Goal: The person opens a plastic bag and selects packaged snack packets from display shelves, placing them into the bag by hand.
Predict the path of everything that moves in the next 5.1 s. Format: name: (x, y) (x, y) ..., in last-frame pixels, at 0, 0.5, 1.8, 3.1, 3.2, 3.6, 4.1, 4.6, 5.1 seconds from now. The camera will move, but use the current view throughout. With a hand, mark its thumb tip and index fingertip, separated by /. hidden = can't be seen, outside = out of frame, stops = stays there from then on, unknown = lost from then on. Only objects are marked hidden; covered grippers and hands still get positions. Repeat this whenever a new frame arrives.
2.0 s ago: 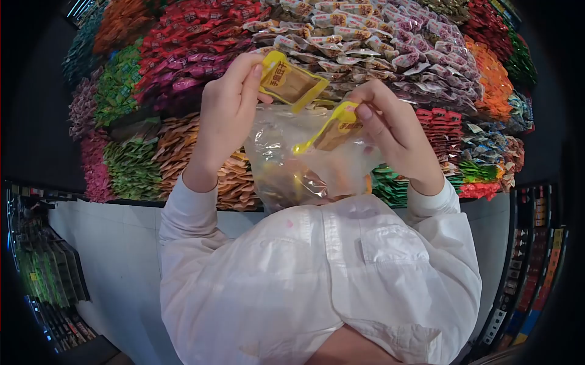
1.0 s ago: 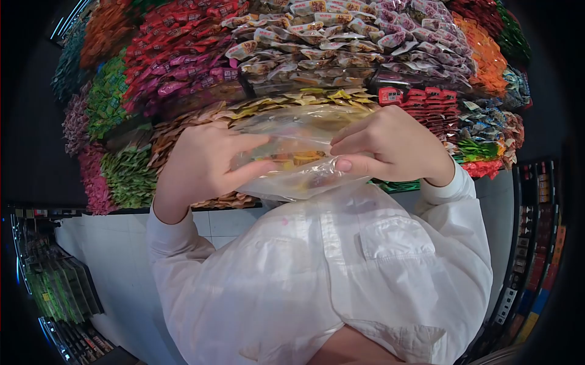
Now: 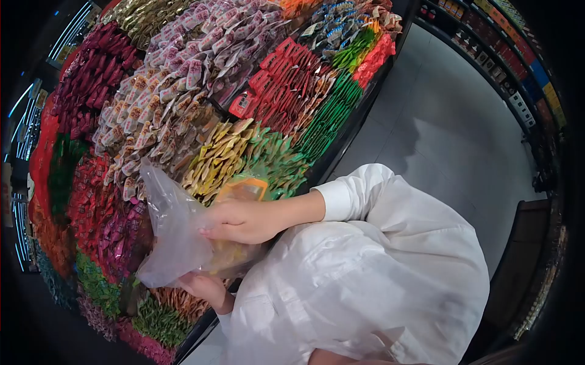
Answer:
clear plastic bag: (197, 230) (255, 147) (315, 67) (303, 73) stops
bunch of red snack packets: hidden hidden hidden hidden hidden hidden hidden (291, 10) (285, 29)
left hand: (171, 265)/(169, 252) (229, 214)/(191, 219) (266, 79)/(279, 84) (262, 83)/(255, 83) (264, 82)/(256, 82) (258, 86)/(254, 84) (269, 95)/(257, 76) (267, 93)/(258, 73) (258, 89)/(254, 78)
right hand: (204, 234)/(199, 241) (290, 116)/(281, 144) (306, 11)/(305, 29) (295, 65)/(280, 62) (298, 64)/(282, 62) (301, 57)/(286, 54) (299, 49)/(286, 46) (301, 11)/outside (287, 20)/(288, 22)

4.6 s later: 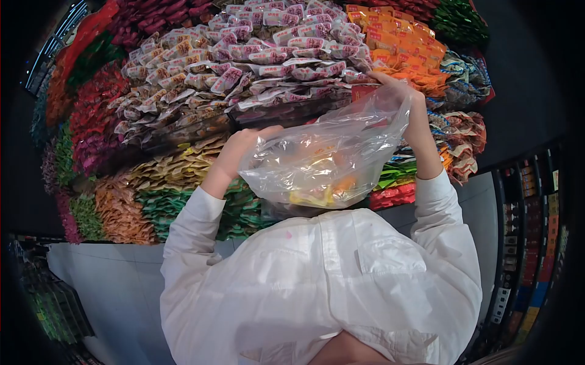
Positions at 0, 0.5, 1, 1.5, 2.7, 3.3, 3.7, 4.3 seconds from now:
clear plastic bag: (322, 162) (322, 162) (322, 162) (322, 162) (322, 162) (322, 162) (335, 180) (345, 180)
bunch of red snack packets: (366, 99) (351, 105) (340, 117) (314, 119) (297, 129) (433, 104) (327, 169) (340, 209)
left hand: (272, 155)/(283, 129) (271, 143)/(278, 129) (285, 142)/(286, 127) (276, 112)/(285, 93) (296, 118)/(295, 105) (274, 159)/(278, 129) (247, 164)/(236, 129) (296, 230)/(284, 210)
right hand: (376, 109)/(370, 74) (359, 99)/(360, 100) (344, 119)/(338, 112) (316, 103)/(307, 89) (306, 110)/(305, 93) (439, 147)/(449, 81) (327, 205)/(302, 147) (346, 233)/(327, 207)

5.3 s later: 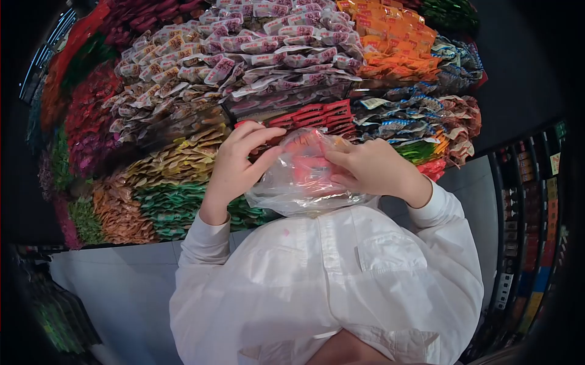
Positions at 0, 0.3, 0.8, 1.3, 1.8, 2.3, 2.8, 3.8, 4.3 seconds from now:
clear plastic bag: (309, 173) (333, 171) (316, 169) (316, 169) (316, 169) (316, 169) (316, 169) (332, 164) (322, 165)
red snack packet: hidden hidden hidden hidden (308, 106) (352, 80) (328, 113) hidden hidden
red snack packet: hidden hidden hidden hidden hidden (279, 115) (316, 94) hidden hidden
left hand: (274, 149)/(279, 127) (327, 182)/(335, 141) (254, 121)/(257, 106) (252, 133)/(265, 123) (268, 121)/(272, 110) (272, 113)/(270, 108) (306, 104)/(309, 89) (327, 181)/(341, 174) (291, 117)/(295, 105)
right hand: (341, 178)/(331, 156) (345, 146)/(343, 139) (309, 113)/(306, 106) (314, 107)/(308, 105) (318, 101)/(308, 99) (369, 73)/(361, 60) (333, 102)/(330, 94) (394, 117)/(382, 123) (337, 110)/(332, 100)

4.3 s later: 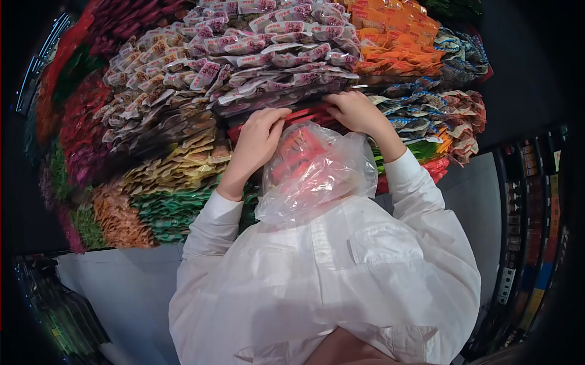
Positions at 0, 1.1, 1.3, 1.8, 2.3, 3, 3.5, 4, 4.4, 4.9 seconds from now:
clear plastic bag: (315, 172) (331, 165) (324, 169) (325, 170) (328, 166) (317, 167) (317, 167) (317, 167) (322, 174) (326, 162)
red snack packet: hidden (419, 130) (370, 161) (374, 124) (312, 180) hidden hidden hidden hidden hidden
red snack packet: hidden hidden hidden hidden hidden hidden hidden (385, 135) (327, 193) (317, 172)
left hand: (282, 121)/(286, 108) (316, 182)/(307, 171) (308, 168)/(304, 164) (319, 218)/(336, 195) (296, 206)/(283, 202) (250, 119)/(252, 109) (261, 132)/(264, 127) (264, 127)/(265, 120) (297, 186)/(304, 172) (295, 222)/(239, 130)
right hand: (332, 110)/(327, 99) (439, 114)/(431, 102) (390, 146)/(384, 138) (394, 114)/(387, 101) (327, 169)/(318, 162) (304, 117)/(304, 112) (311, 119)/(304, 113) (403, 121)/(390, 108) (337, 183)/(324, 176) (434, 140)/(432, 114)

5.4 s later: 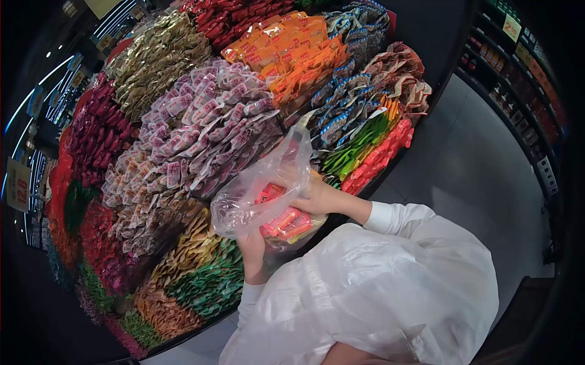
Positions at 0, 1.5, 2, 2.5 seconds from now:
clear plastic bag: (270, 196) (343, 95) (333, 103) (330, 95)
left hand: (259, 218)/(251, 205) (351, 91)/(333, 81) (333, 110)/(320, 100) (336, 116)/(319, 106)
right hand: (287, 203)/(272, 180) (378, 82)/(359, 71) (359, 89)/(342, 72) (377, 84)/(355, 68)

